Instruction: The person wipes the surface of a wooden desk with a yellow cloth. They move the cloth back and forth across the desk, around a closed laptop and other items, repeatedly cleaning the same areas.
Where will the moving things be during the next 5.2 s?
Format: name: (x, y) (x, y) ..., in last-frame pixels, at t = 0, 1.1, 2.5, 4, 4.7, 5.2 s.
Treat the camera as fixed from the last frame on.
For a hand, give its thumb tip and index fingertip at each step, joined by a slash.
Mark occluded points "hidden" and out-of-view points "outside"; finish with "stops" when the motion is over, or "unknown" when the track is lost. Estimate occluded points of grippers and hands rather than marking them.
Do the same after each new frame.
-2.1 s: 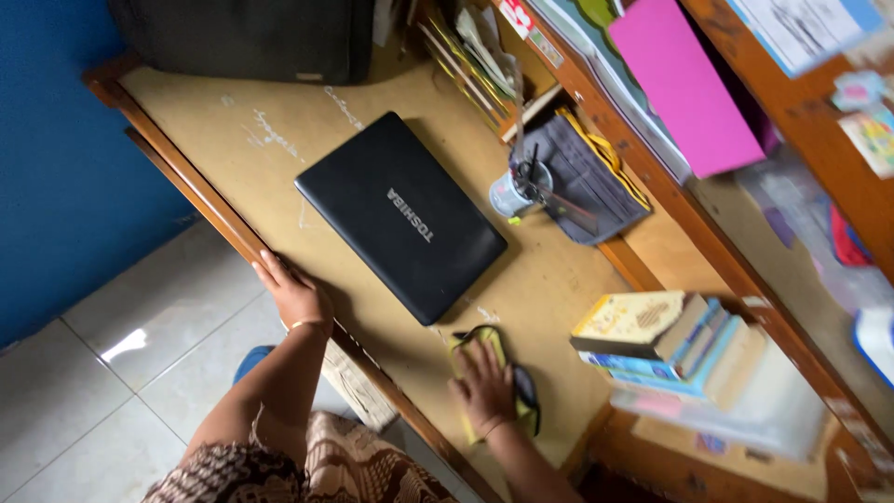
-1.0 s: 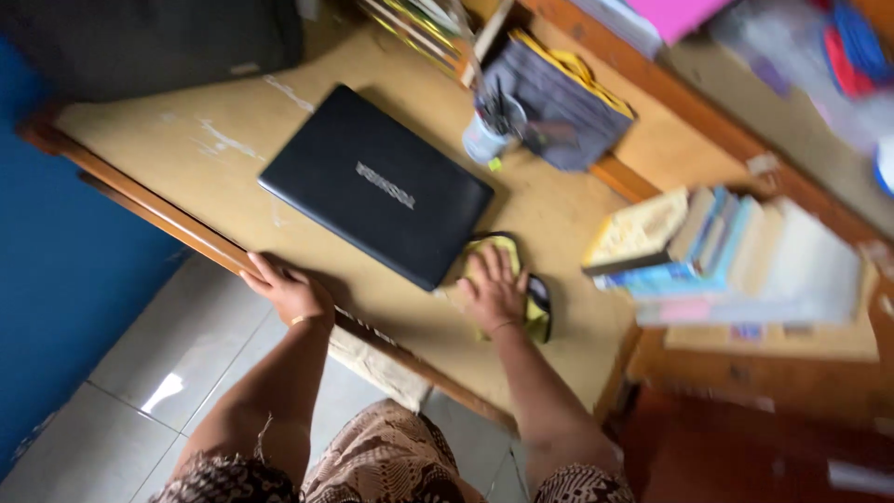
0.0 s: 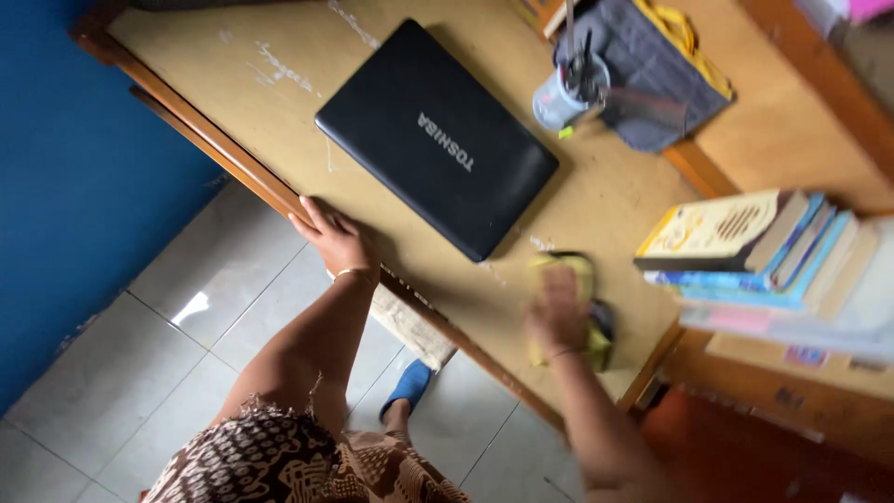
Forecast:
yellow cleaning cloth: (570, 310) (441, 280) (361, 216) (488, 77) outside (243, 135)
left hand: (338, 217)/(305, 198) (334, 220)/(297, 209) (275, 199)/(252, 185) (321, 215)/(277, 212) (329, 216)/(285, 215) (329, 229)/(276, 216)
right hand: (533, 301)/(541, 271) (399, 310)/(398, 272) (317, 242)/(315, 216) (457, 58)/(481, 67) (349, 29)/(360, 22) (233, 172)/(203, 149)

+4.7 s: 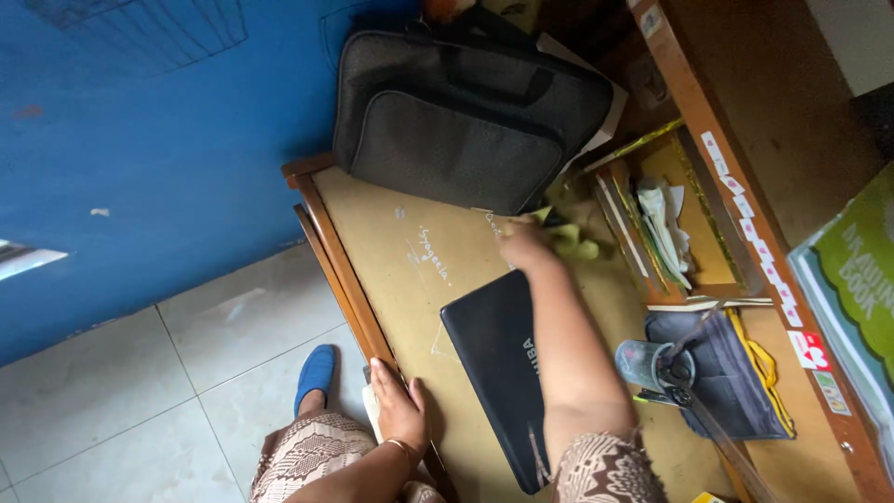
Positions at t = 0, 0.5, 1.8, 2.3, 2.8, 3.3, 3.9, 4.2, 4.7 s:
yellow cleaning cloth: (556, 235) (374, 280) (671, 439) outside outside outside (574, 311) (482, 271) (604, 393)
left hand: (413, 379)/(374, 360) (405, 387)/(366, 356) (403, 358)/(370, 339) (408, 363)/(376, 346) (404, 361)/(373, 345) (409, 366)/(383, 340) stops
right hand: (498, 235)/(505, 225) (351, 307)/(337, 281) (638, 413)/(657, 399) outside outside outside/(558, 493) (540, 306)/(558, 285) (444, 276)/(455, 251) (583, 392)/(600, 373)

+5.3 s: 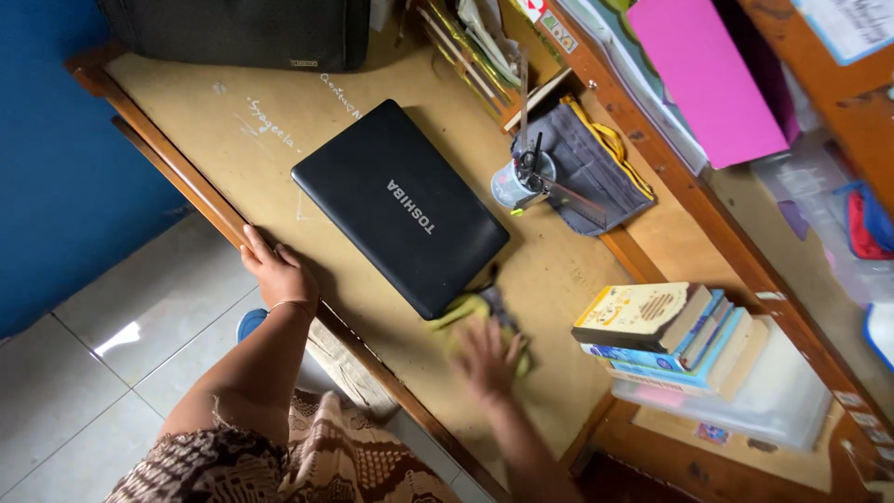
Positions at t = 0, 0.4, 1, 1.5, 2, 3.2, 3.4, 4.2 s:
yellow cleaning cloth: (481, 330) (549, 249) (525, 415) (551, 362) (506, 300) (514, 304) (580, 259) (517, 431)
right hand: (452, 351)/(459, 329) (521, 245)/(537, 228) (506, 434)/(512, 412) (521, 364)/(542, 343) (481, 314)/(486, 291) (487, 315)/(496, 289) (554, 259)/(576, 247) (493, 448)/(496, 421)

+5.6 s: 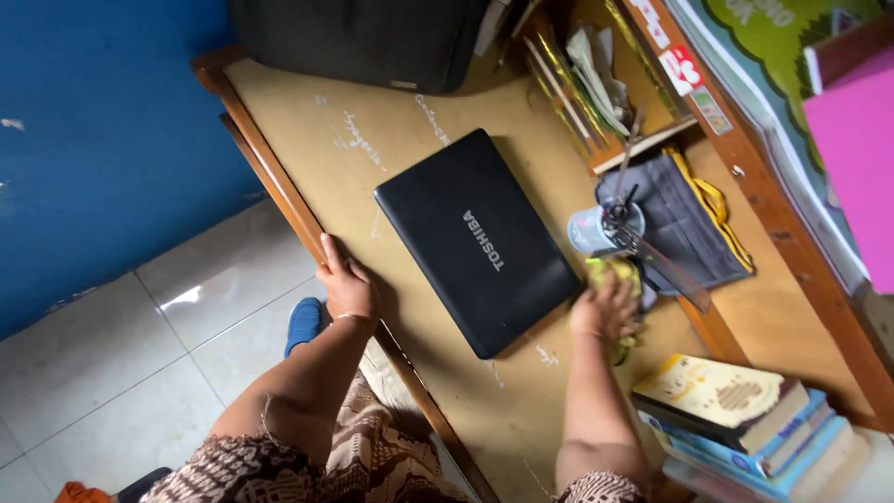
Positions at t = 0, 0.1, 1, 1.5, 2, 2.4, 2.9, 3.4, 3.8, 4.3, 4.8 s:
yellow cleaning cloth: (615, 296) (594, 311) (357, 238) (317, 114) (333, 216) (477, 410) (588, 484) (599, 317) (593, 312) (501, 414) (619, 309)
left hand: (349, 262)/(323, 235) (349, 263)/(323, 237) (345, 282)/(334, 268) (338, 270)/(331, 267) (290, 260)/(337, 267) (349, 266)/(316, 260) (348, 272)/(320, 251) stops
right hand: (592, 286)/(612, 271) (562, 312)/(581, 297) (339, 263)/(337, 229) (290, 127)/(295, 95) (308, 240)/(307, 204) (443, 424)/(462, 392) (563, 474)/(591, 471) (565, 319)/(587, 301) (559, 309)/(580, 294) (472, 437)/(479, 406) (594, 299)/(617, 287)

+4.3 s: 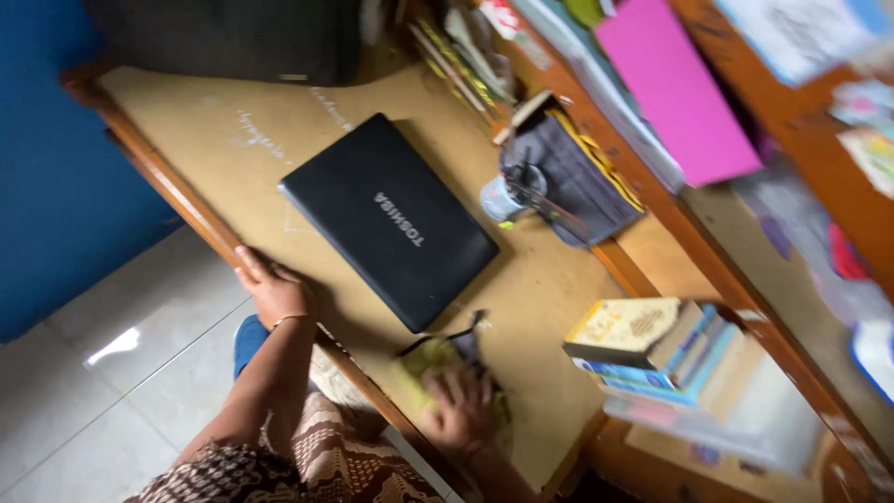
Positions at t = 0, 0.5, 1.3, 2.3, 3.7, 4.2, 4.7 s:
yellow cleaning cloth: (450, 380) (550, 265) (502, 376) (500, 449) (177, 136) (244, 195) (427, 393)
left hand: (275, 270)/(240, 249) (271, 268)/(234, 245) (276, 265)/(241, 248) (277, 271)/(244, 255) (303, 280)/(273, 263) (266, 268)/(235, 251) (269, 271)/(232, 256)
right hand: (426, 408)/(427, 375) (525, 259)/(545, 245) (477, 391)/(489, 363) (461, 448)/(480, 427) (160, 143)/(144, 128) (217, 222)/(210, 189) (394, 406)/(394, 374)

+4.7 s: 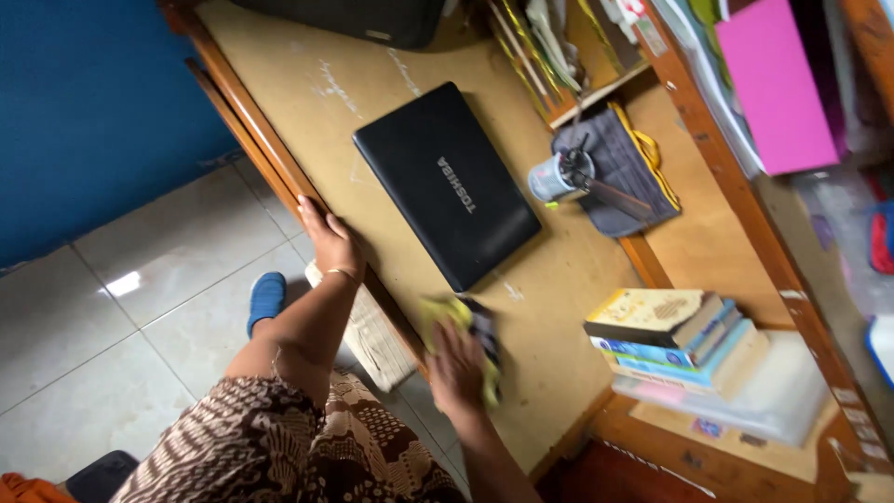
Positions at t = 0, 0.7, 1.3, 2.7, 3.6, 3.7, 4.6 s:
yellow cleaning cloth: (464, 344) (433, 305) (288, 69) (563, 426) (352, 183) (333, 148) (332, 182)
left hand: (330, 214)/(297, 195) (331, 223)/(306, 206) (350, 252)/(316, 220) (337, 219)/(300, 208) (329, 222)/(313, 210) (325, 222)/(314, 210) (301, 217)/(304, 205)
right hand: (432, 352)/(435, 324) (403, 318)/(399, 290) (250, 83)/(233, 53) (541, 419)/(557, 399) (323, 197)/(316, 165) (302, 162)/(297, 128) (298, 194)/(294, 162)

